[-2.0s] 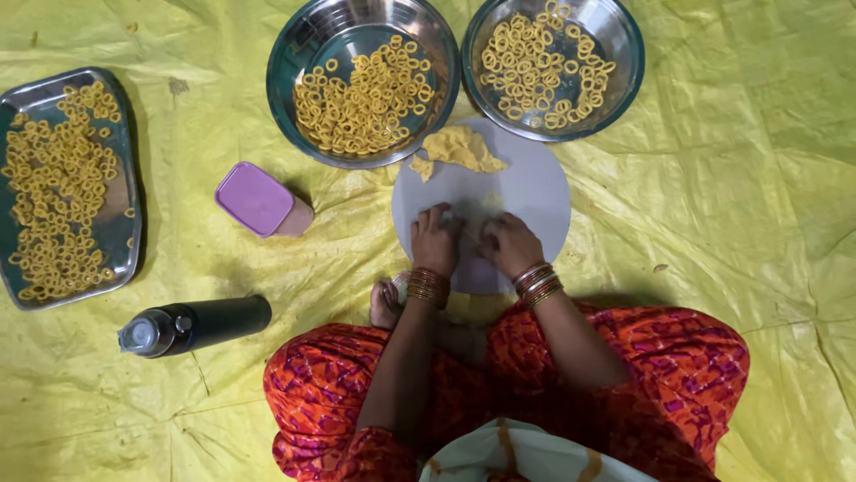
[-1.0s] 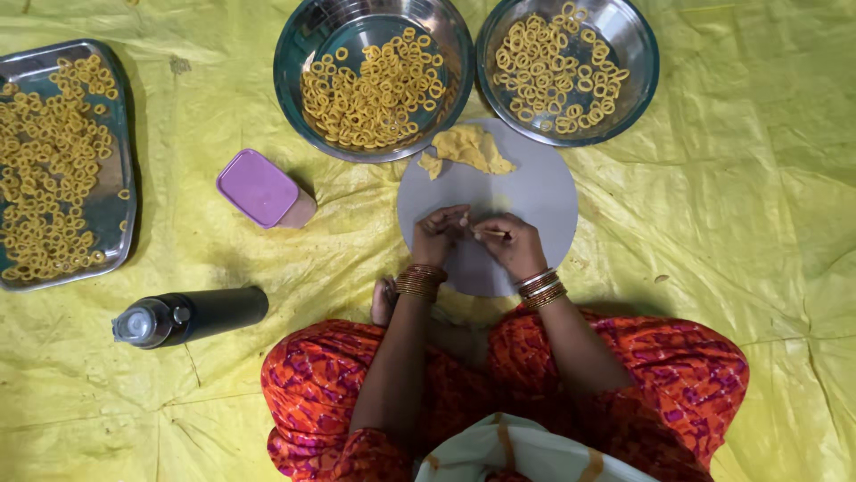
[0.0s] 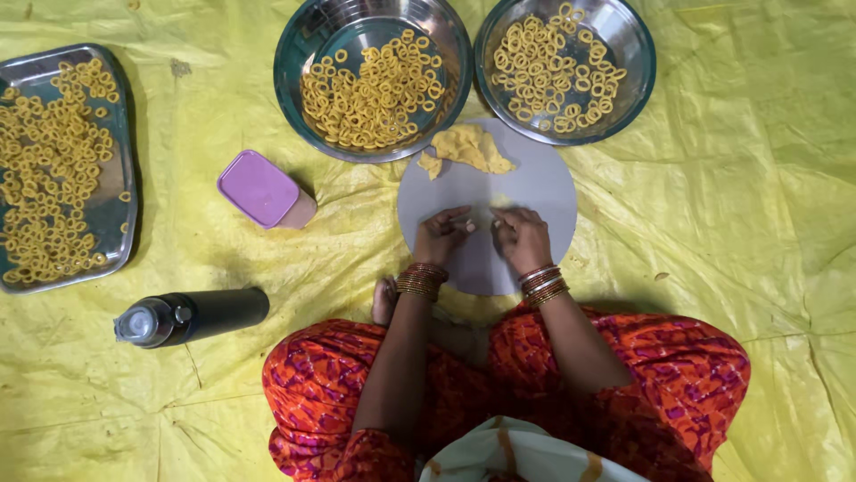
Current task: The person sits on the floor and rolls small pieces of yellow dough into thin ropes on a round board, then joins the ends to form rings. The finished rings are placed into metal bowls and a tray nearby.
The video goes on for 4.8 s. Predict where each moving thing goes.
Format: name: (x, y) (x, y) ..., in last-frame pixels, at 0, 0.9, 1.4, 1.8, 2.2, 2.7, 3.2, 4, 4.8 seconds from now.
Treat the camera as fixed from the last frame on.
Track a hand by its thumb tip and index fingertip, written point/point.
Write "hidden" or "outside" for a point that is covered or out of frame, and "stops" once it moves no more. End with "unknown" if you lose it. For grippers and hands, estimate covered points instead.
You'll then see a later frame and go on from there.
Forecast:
small yellow dough strand for a ring: (469, 226) (500, 233) (485, 228) (481, 231) (487, 228) (476, 223) (481, 221) stops
left hand: (471, 228)/(468, 209) (467, 222)/(464, 202) (467, 232)/(468, 216) (465, 227)/(472, 222) (474, 236)/(477, 229) (468, 220)/(468, 210) (476, 228)/(478, 212) (481, 232)/(482, 214) (477, 231)/(474, 203)
right hand: (505, 226)/(493, 208) (531, 209)/(523, 213) (496, 233)/(496, 230) (492, 231)/(487, 226) (496, 225)/(493, 214) (485, 230)/(483, 225) (490, 225)/(485, 221) (489, 222)/(485, 210) (490, 223)/(484, 222)

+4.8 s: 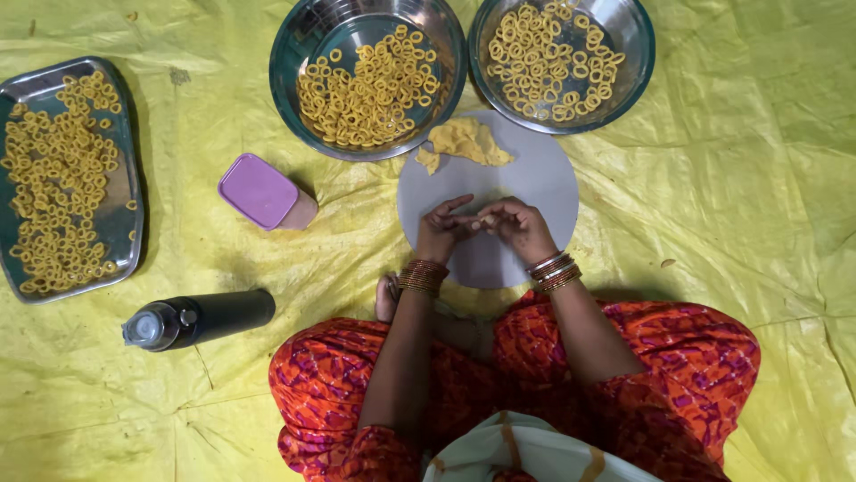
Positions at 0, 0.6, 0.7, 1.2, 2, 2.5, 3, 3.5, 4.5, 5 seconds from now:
small yellow dough strand for a ring: (483, 220) (482, 218) (480, 221) (482, 221) (479, 221) (482, 222) (517, 181) hidden hidden hidden
small yellow dough piece: (428, 159) (428, 159) (428, 159) (428, 159) (428, 159) (428, 159) (428, 159) (420, 161) (463, 212) hidden
left hand: (477, 226)/(472, 198) (469, 227)/(469, 198) (469, 224)/(465, 197) (468, 219)/(467, 199) (471, 223)/(467, 194) (473, 227)/(463, 193) (447, 211)/(445, 198) (422, 203)/(407, 185) (480, 230)/(448, 190) (514, 203)/(502, 153)
right hand: (489, 218)/(483, 216) (490, 219)/(479, 207) (492, 221)/(483, 210) (488, 221)/(481, 212) (490, 221)/(482, 212) (490, 220)/(481, 214) (530, 181)/(527, 177) (430, 176)/(425, 157) (514, 199)/(552, 172) (514, 204)/(552, 173)

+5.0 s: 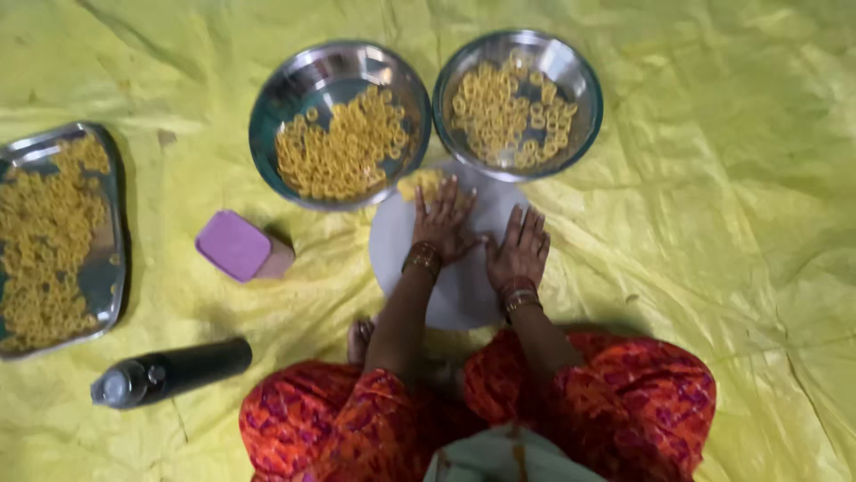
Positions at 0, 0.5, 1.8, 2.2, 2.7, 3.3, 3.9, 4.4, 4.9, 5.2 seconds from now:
left hand: (486, 239)/(473, 191) (481, 249)/(456, 201) (492, 283)/(465, 242) (498, 241)/(473, 198) (493, 249)/(465, 202) (478, 290)/(453, 239) (476, 272)/(457, 222) (484, 264)/(471, 225) (479, 288)/(463, 241) (474, 306)/(460, 262)
right hand: (487, 239)/(522, 208) (494, 233)/(528, 201) (498, 231)/(532, 203) (498, 229)/(529, 202) (503, 230)/(527, 202) (503, 230)/(526, 205) (506, 229)/(525, 202) stops

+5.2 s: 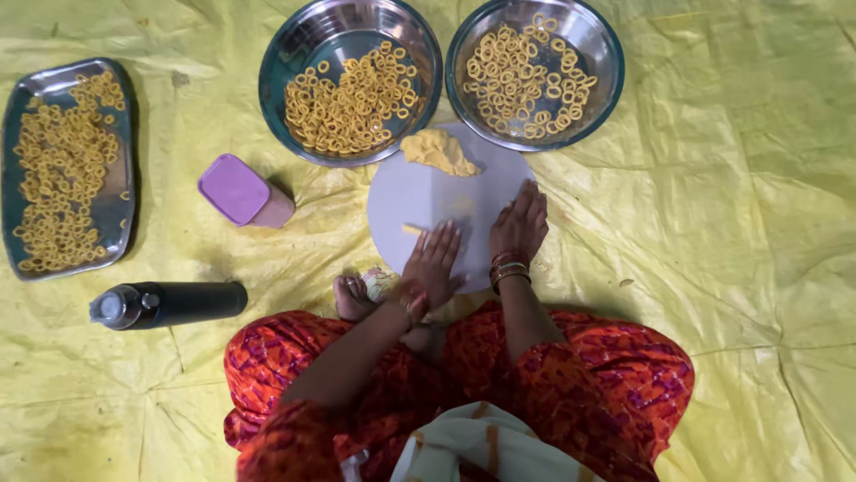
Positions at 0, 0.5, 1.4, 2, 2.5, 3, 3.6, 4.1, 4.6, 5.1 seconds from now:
small yellow dough piece: (424, 234) (428, 235) (436, 235) (443, 230) (429, 226) (424, 223) (442, 202) (433, 216) (430, 220) (433, 238)
left hand: (465, 277)/(455, 232) (465, 224)/(440, 173) (432, 275)/(420, 217) (454, 257)/(437, 200) (469, 265)/(470, 210) (463, 262)/(454, 206) (501, 210)/(492, 163) (477, 238)/(478, 195) (472, 241)/(473, 201) (425, 229)/(431, 223)
right hand: (509, 207)/(529, 181) (507, 208)/(529, 182) (507, 208)/(527, 184) (507, 208)/(527, 186) (507, 207)/(526, 184) (518, 205)/(542, 184) (524, 200)/(555, 181) stops

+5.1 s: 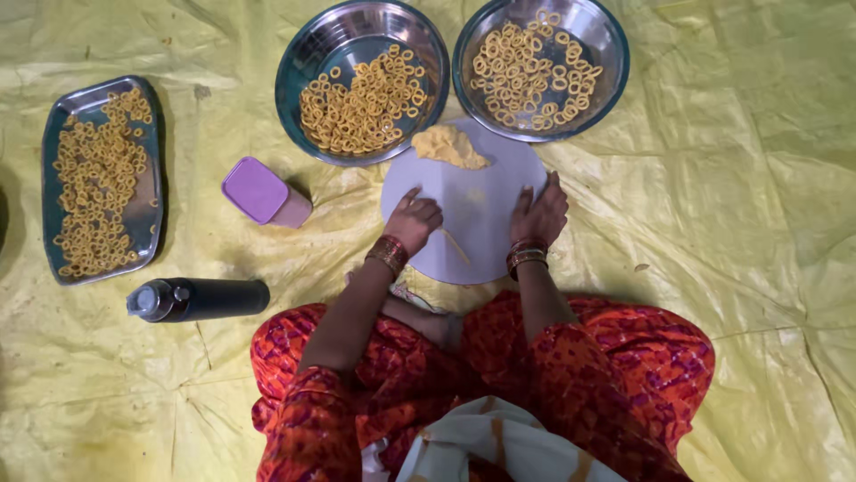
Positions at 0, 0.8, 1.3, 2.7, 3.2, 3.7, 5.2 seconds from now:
small yellow dough piece: (443, 232) (448, 217) hidden hidden hidden hidden (455, 218)
left hand: (434, 223)/(440, 217) (452, 206)/(453, 201) (446, 144)/(455, 135) (477, 235)/(467, 194) (490, 241)/(464, 185) (489, 239)/(471, 187) (437, 218)/(453, 212)

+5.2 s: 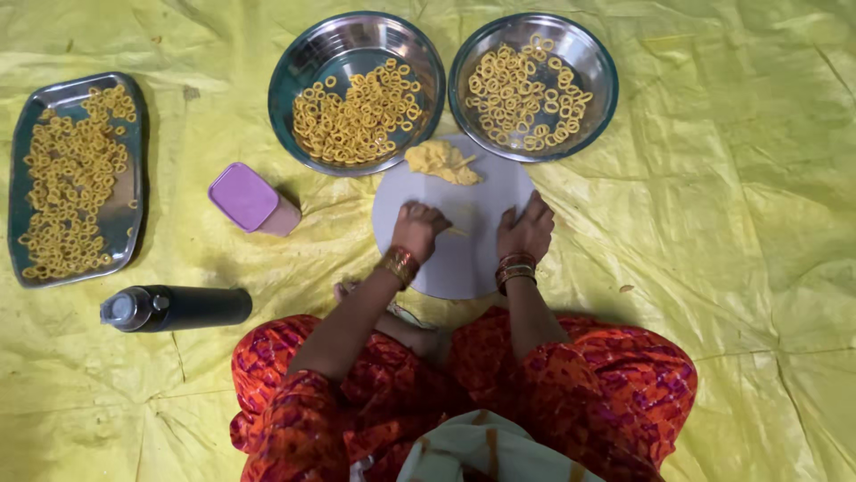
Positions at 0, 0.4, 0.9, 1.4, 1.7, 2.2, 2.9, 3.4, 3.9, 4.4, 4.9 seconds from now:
small yellow dough piece: (449, 229) (449, 229) (448, 230) (447, 230) (450, 226) (446, 238) hidden hidden hidden (450, 263) hidden
left hand: (432, 228)/(448, 223) (496, 230)/(495, 177) (477, 264)/(468, 216) (489, 234)/(488, 195) (493, 230)/(493, 192) (492, 252)/(480, 206) (475, 239)/(458, 191) (486, 220)/(465, 170) (476, 254)/(458, 201) (467, 279)/(451, 222) (474, 260)/(456, 208)
right hand: (509, 209)/(537, 191) (509, 210)/(536, 191) (514, 209)/(540, 192) (525, 217)/(544, 194) stops

